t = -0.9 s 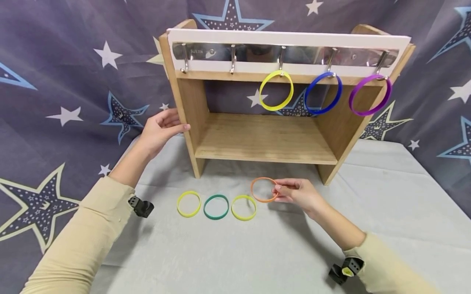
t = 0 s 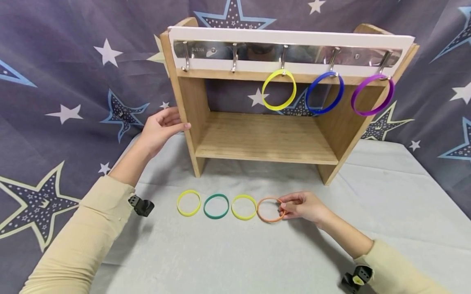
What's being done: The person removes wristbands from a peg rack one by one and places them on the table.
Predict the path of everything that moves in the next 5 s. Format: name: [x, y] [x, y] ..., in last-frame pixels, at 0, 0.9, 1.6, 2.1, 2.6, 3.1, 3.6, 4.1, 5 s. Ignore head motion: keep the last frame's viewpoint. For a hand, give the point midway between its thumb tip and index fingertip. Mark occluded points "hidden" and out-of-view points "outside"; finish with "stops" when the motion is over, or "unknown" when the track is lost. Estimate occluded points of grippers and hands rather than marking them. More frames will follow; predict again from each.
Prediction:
yellow wristband: [279, 90] [279, 90] [279, 90] [279, 90] [279, 90] [276, 91] [277, 89] [284, 86] [282, 118]
right hand: [274, 203] [275, 174] [283, 133] [289, 108] [284, 102] [282, 100] [286, 95] [294, 94] [291, 122]

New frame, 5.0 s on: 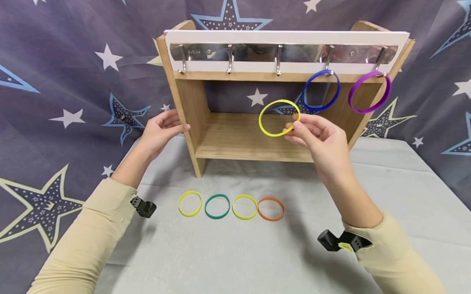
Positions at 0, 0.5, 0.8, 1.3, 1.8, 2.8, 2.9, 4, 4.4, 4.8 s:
yellow wristband: [279, 118] [274, 140] [275, 151] [285, 167] [300, 180] [298, 213] stops
right hand: [288, 121] [281, 140] [281, 149] [291, 165] [306, 178] [301, 206] [302, 206] [316, 165] [318, 143] [320, 124]

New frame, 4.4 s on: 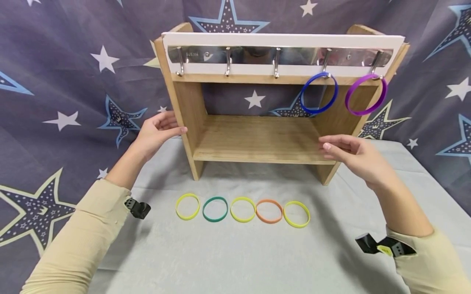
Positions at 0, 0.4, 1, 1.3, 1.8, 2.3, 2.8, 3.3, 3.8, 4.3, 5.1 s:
blue wristband: [319, 93] [319, 93] [318, 94] [319, 93] [322, 89] [308, 111] [298, 136] [296, 148] [302, 158] [312, 173] [326, 201]
right hand: [316, 145] [318, 126] [319, 104] [324, 96] [330, 90] [316, 110] [304, 133] [302, 147] [309, 157] [318, 173] [330, 198]

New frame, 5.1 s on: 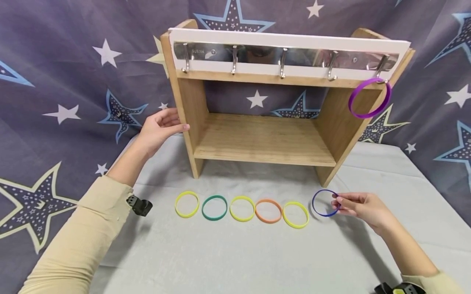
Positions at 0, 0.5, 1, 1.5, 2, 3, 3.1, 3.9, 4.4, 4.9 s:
blue wristband: [326, 203] [324, 211] stops
purple wristband: [369, 98] [369, 98] [369, 98] [369, 98] [369, 98] [371, 98] [371, 98] [373, 97] [363, 113] [354, 135]
right hand: [330, 199] [327, 206] [332, 192] [345, 158] [356, 135] [370, 107] [371, 107] [381, 100] [375, 112] [364, 132]

